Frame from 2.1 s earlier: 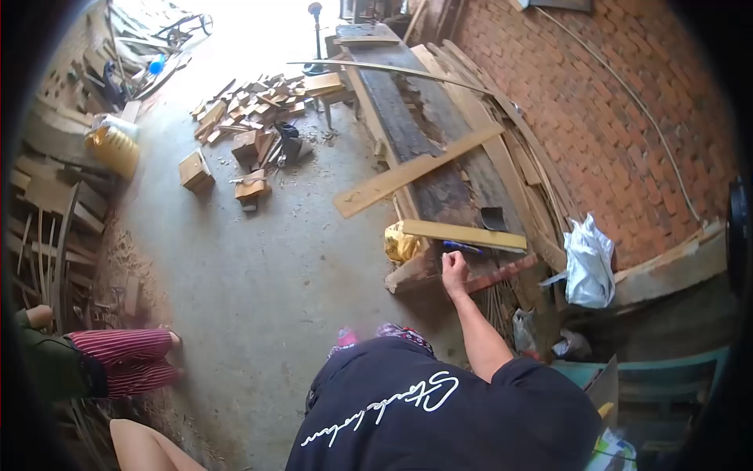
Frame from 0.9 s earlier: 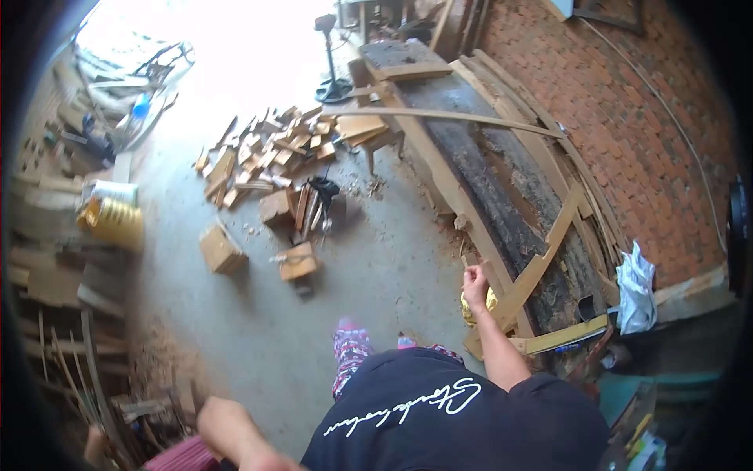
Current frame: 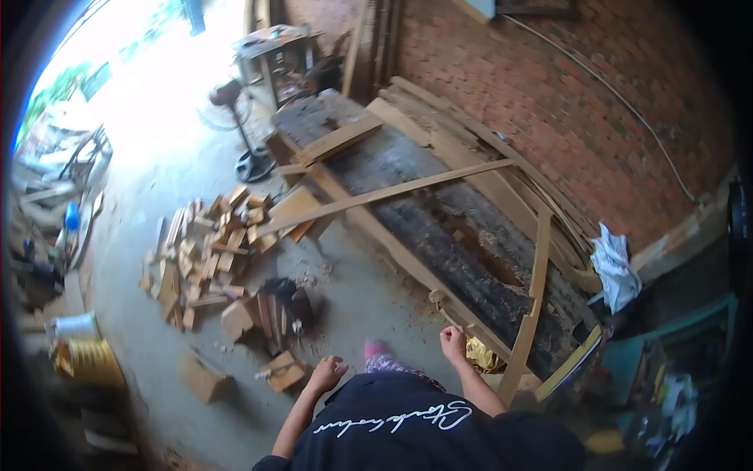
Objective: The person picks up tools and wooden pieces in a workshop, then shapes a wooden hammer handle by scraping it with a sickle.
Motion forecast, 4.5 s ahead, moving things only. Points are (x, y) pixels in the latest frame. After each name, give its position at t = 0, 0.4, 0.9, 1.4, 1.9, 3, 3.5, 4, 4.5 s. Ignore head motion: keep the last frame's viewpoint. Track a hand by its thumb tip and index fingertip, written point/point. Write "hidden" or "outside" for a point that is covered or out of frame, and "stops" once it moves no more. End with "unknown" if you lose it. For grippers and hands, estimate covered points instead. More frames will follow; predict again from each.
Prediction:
left hand: (347, 366)/(341, 362) (358, 290)/(354, 283) (372, 207)/(370, 190) (393, 201)/(393, 184) (383, 199)/(388, 188) (364, 270)/(356, 259) (309, 374)/(304, 374) (297, 337)/(296, 340) (276, 332)/(277, 334)
right hand: (442, 332)/(446, 333) (455, 286)/(464, 279) (455, 275)/(467, 277) (458, 272)/(470, 279) (526, 319)/(545, 322) (521, 295)/(524, 304) (433, 292)/(439, 295) (407, 293)/(411, 292) (348, 295)/(352, 295)

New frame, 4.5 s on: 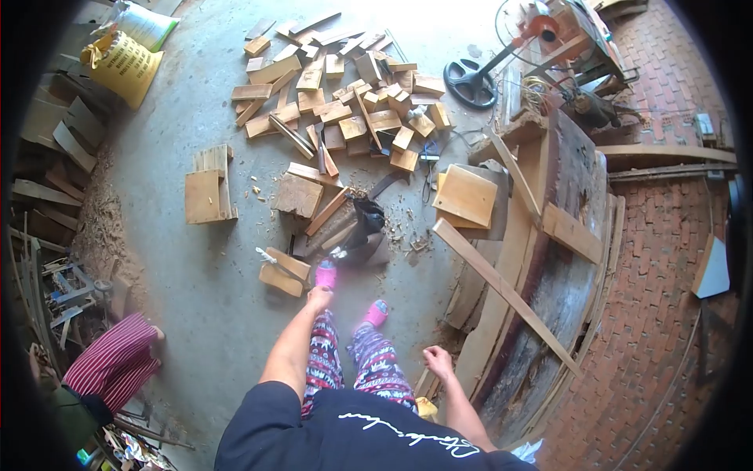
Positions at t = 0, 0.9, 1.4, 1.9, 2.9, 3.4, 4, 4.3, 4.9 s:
wooden block with chisel: (325, 153) (325, 153) (322, 148) (332, 186) (349, 256) (347, 266) (350, 271) stops
left hand: (331, 293)/(328, 288) (368, 276)/(367, 274) (368, 265)/(366, 257) (372, 261)/(373, 260) (286, 279)/(291, 290) (291, 267)/(282, 277) (289, 284)/(287, 289) (309, 265)/(308, 263) (324, 267)/(320, 263)
right hand: (423, 351)/(424, 351) (318, 172)/(336, 163) (325, 169)/(335, 163) (333, 202)/(336, 203) (352, 277)/(357, 277) (350, 287)/(355, 286) (352, 293)/(355, 293) stops

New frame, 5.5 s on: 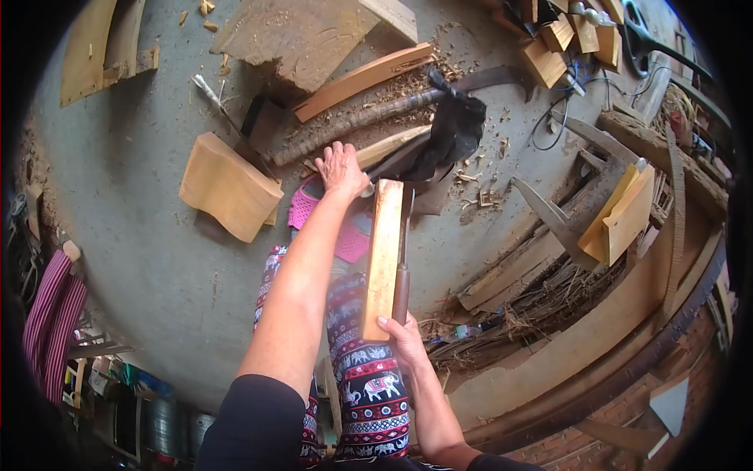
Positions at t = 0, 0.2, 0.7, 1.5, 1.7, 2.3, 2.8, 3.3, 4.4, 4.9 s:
wooden block with chisel: (386, 261) (395, 273) (434, 338) (446, 468) (441, 458) outside outside (466, 455) hidden hidden
claw hammer with wooden handle: (384, 148) (405, 154) (400, 207) (317, 288) (369, 212) outside outside (502, 459) hidden hidden
black plastic bag: (447, 133) (471, 166) (566, 361) (461, 470) (459, 356) (579, 443) outside outside (449, 147) (403, 107)
metal file with white cloth handle: (394, 161) (413, 169) hidden hidden hidden hidden hidden hidden (340, 189) (340, 189)
left hand: (354, 173)/(351, 151) (372, 187)/(366, 167) (390, 293)/(384, 271) (358, 356)/(314, 331) (346, 309)/(296, 270) outside outside outside/(474, 467) (326, 171)/(270, 99) (446, 308)/(457, 284)
right hand: (379, 319)/(380, 303) (388, 332)/(386, 316) (424, 393)/(423, 379) outside outside outside outside (446, 468)/(436, 462) (433, 269)/(441, 254) (352, 117)/(357, 105)

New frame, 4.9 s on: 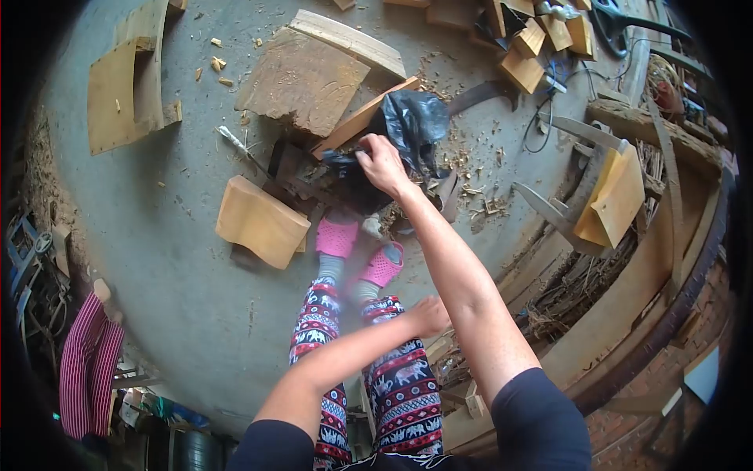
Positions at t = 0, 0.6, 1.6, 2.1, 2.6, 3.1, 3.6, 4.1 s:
claw hammer with wooden handle: hidden hidden hidden (527, 449) (527, 449) (527, 449) (522, 442) (554, 464)
long-handled sickle: (468, 99) (403, 135) (518, 339) (466, 407) outside outside outside outside
black plastic bag: (398, 141) (440, 183) (453, 177) stops
left hand: (460, 305)/(467, 283) (328, 186)/(324, 170) (436, 415)/(428, 392) outside/(393, 468) outside (547, 461)/(556, 446) (555, 440)/(566, 426) (580, 463)/(586, 452)
right hand: (360, 153)/(362, 142) (433, 202)/(442, 202) (479, 277)/(441, 272) (450, 410)/(456, 395) outside outside outside outside

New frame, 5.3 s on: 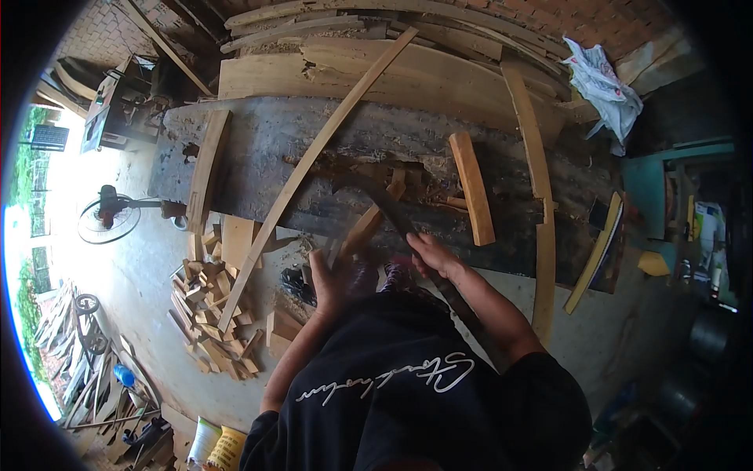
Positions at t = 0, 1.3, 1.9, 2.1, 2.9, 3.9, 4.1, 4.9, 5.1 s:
claw hammer with wooden handle: (359, 233) (352, 235) (402, 224) (410, 221) (416, 225) (413, 210) (423, 209) stops
long-handled sickle: (421, 250) (380, 251) (433, 243) (430, 247) (426, 248) (426, 238) (439, 237) (439, 237) (428, 237)
left hand: (342, 257)/(332, 253) (346, 248)/(331, 242) (400, 232)/(388, 213) (404, 228)/(391, 212) (407, 228)/(395, 215) (400, 202)/(394, 179) (411, 203)/(405, 177) (407, 196)/(400, 178) (408, 200)/(398, 184)
right hand: (410, 232)/(411, 244) (391, 264)/(396, 261) (435, 259)/(442, 257) (434, 264)/(441, 264) (434, 262)/(441, 260) (433, 255)/(441, 250) stops

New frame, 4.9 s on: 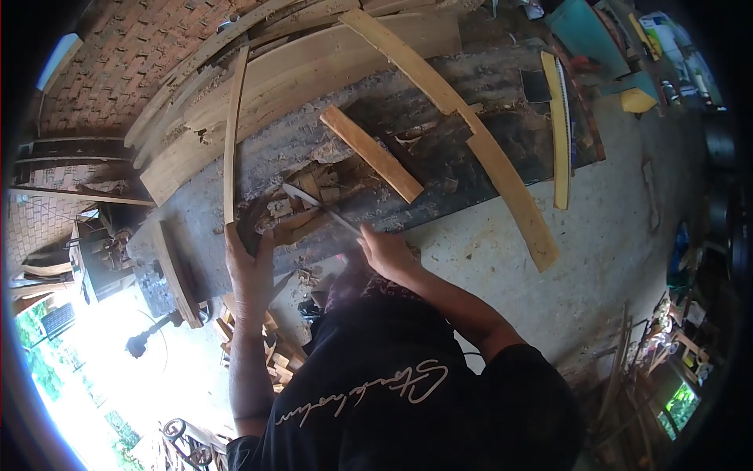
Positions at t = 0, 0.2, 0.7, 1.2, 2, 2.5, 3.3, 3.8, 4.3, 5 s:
claw hammer with wooden handle: (291, 225) (292, 228) (288, 231) (287, 239) (317, 235) (308, 254) (307, 257) (305, 261) (301, 255) (302, 239)
long-handled sickle: (348, 227) (336, 235) (352, 225) (361, 224) (352, 243) (344, 259) (345, 282) (346, 286) (360, 255) (359, 247)
left hand: (263, 229)/(249, 219) (265, 233)/(250, 225) (264, 244)/(247, 224) (262, 256)/(245, 244) (288, 251)/(272, 222) (291, 281)/(276, 275) (295, 294)/(284, 289) (293, 296)/(287, 289) (282, 277)/(272, 263) (280, 252)/(263, 235)
right hand: (358, 243)/(364, 238) (356, 247)/(361, 239) (365, 240)/(369, 235) (367, 240)/(371, 234) (383, 250)/(383, 241) (369, 271)/(362, 257) (362, 294)/(347, 274) (361, 293)/(352, 275) (374, 277)/(373, 264) (369, 264)/(365, 251)

